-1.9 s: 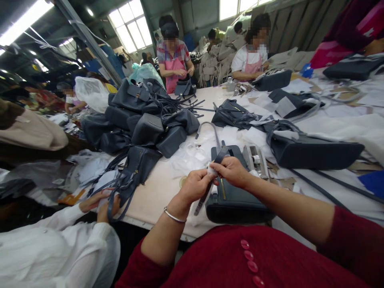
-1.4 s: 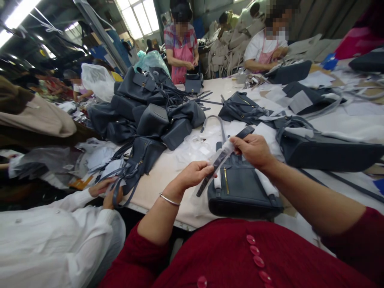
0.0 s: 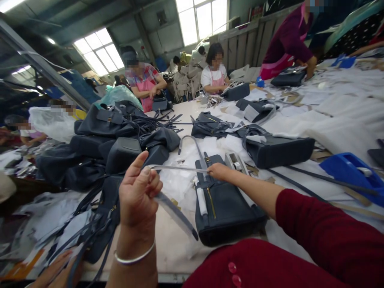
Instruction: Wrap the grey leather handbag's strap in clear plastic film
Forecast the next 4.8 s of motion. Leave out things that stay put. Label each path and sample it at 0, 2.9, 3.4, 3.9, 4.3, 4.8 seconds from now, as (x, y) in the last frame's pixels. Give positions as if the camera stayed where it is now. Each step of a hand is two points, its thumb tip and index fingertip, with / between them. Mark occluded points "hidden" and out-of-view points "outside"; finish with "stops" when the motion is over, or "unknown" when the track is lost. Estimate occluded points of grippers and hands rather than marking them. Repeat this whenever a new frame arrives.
grey leather handbag with straps: (226, 204) (223, 161) (218, 168) (221, 163) (216, 179) (212, 181)
left hand: (147, 170)/(144, 155) (183, 165)/(164, 148) (170, 158)/(170, 154) (202, 186)/(200, 180) (179, 171)/(174, 152) (210, 211)/(212, 208)
right hand: (211, 172)/(211, 174) (250, 134)/(252, 129) (251, 148)/(258, 146) (258, 141)/(262, 139) (237, 171)/(239, 168) (218, 199)/(221, 206)

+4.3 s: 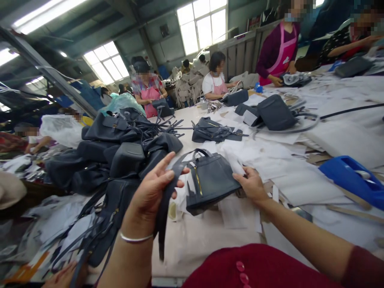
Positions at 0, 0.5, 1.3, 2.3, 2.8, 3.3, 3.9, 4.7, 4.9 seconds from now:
grey leather handbag with straps: (212, 181) (209, 183) (200, 191) (196, 182) (195, 184) (207, 188) (210, 193) (206, 188) (204, 188)
clear plastic film sleeve: hidden hidden hidden (166, 186) (150, 181) (194, 206) (188, 225) (202, 204) (199, 205)
left hand: (176, 172)/(173, 155) (207, 211)/(209, 209) (206, 238)/(208, 247) (165, 195)/(164, 188) (142, 182)/(141, 182) (200, 221)/(198, 211) (163, 195)/(173, 190) (203, 211)/(201, 201) (198, 209)/(197, 198)
right hand: (233, 174)/(236, 171) (214, 200)/(218, 207) (201, 208)/(203, 207) (200, 186)/(204, 192) (199, 190)/(201, 197) (205, 207)/(199, 211) (208, 255)/(206, 256) (206, 202)/(203, 206) (205, 201)/(202, 204)

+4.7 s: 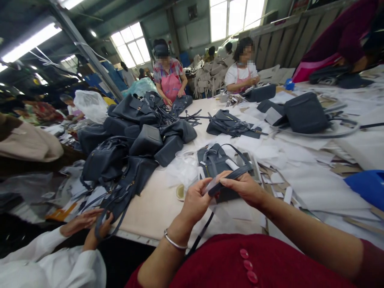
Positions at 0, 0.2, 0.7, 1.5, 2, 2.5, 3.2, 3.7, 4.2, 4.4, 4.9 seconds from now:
grey leather handbag with straps: (223, 170) (222, 169) (219, 170) (214, 168) (211, 170) (220, 171) (222, 172) (223, 175) (223, 173) (226, 174) (228, 175)
clear plastic film sleeve: (216, 184) (214, 184) (211, 196) (209, 198) (215, 194) (214, 199) (213, 184) (216, 189) (216, 179) (218, 184) (220, 170)
left hand: (215, 191)/(214, 183) (211, 188)/(211, 178) (210, 193)/(210, 196) (211, 194)/(213, 197) (212, 193)/(216, 197) unknown
right hand: (222, 181)/(217, 185) (221, 180)/(216, 183) (225, 165)/(222, 167) (213, 182)/(210, 181) (214, 177)/(207, 175) (221, 157)/(219, 162) (223, 158)/(216, 164) (223, 161)/(217, 164) (219, 166)/(214, 171) (225, 157)/(223, 166) (222, 154)/(224, 163)

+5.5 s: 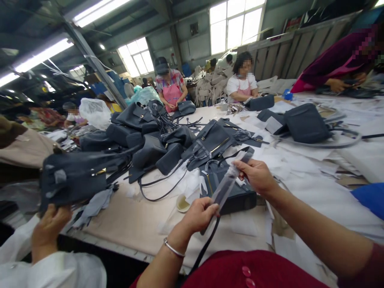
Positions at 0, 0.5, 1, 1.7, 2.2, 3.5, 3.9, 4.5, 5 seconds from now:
grey leather handbag with straps: (228, 187) (228, 186) (225, 184) (228, 184) (228, 184) (218, 178) (228, 184) (223, 189) (222, 192)
clear plastic film sleeve: (224, 189) (224, 193) (224, 183) (224, 180) (223, 168) (197, 131) (234, 141) (241, 141) (241, 141)
left hand: (220, 204)/(221, 211) (218, 207)/(219, 216) (219, 203)/(221, 212) (217, 198)/(220, 209) (211, 188)/(213, 199) (165, 96)/(171, 98) (237, 155)/(233, 143) (167, 200)/(169, 191) (91, 225)/(97, 218)
right hand: (231, 166)/(235, 176) (229, 171)/(233, 181) (220, 188)/(226, 198) (222, 174)/(229, 187) unknown

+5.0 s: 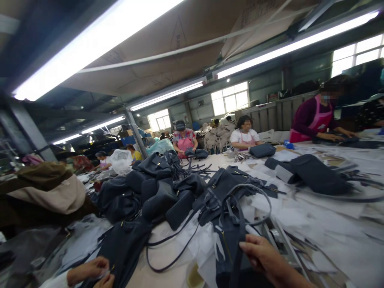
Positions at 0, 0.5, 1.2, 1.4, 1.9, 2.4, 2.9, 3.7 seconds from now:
grey leather handbag with straps: (241, 250) (239, 256) (236, 242) (237, 244) (240, 244) (240, 238) (243, 239) (244, 238)
clear plastic film sleeve: hidden hidden hidden (199, 254) outside outside (222, 249) (229, 262)
left hand: (121, 267)/(124, 262) outside (193, 267)/(193, 267) (197, 255)/(195, 255) (202, 243)/(198, 254) outside (218, 234)/(217, 232) (222, 242)/(225, 249)
right hand: (238, 247)/(246, 256) (240, 246)/(245, 258) (244, 244)/(247, 252) (240, 244)/(243, 252) (239, 244)/(242, 253) (237, 254)/(237, 266) outside (231, 253)/(230, 249)

